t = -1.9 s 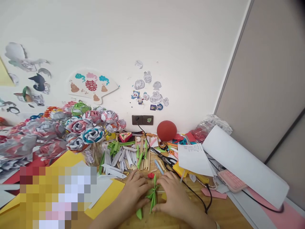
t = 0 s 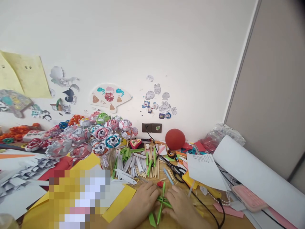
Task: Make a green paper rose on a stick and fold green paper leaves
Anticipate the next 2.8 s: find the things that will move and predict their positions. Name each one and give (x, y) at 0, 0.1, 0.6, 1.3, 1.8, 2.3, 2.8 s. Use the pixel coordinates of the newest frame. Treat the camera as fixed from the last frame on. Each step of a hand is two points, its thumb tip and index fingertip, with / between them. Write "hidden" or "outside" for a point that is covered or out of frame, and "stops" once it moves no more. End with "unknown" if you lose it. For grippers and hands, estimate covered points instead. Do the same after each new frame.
folded green paper piece: (163, 200) (164, 201) (164, 203) (164, 203) (164, 202) (162, 204) (163, 208)
left hand: (160, 200)/(160, 198) (160, 202)/(159, 199) (162, 204)/(163, 202) (161, 206)/(158, 200) (159, 197)/(158, 199) (161, 205)/(159, 202) (162, 207)/(158, 213)
right hand: (163, 209)/(165, 202) (165, 204)/(167, 203) (169, 204)/(169, 210) (169, 205)/(168, 207) (171, 202)/(168, 207) (165, 206)/(165, 207) (167, 207)/(168, 215)

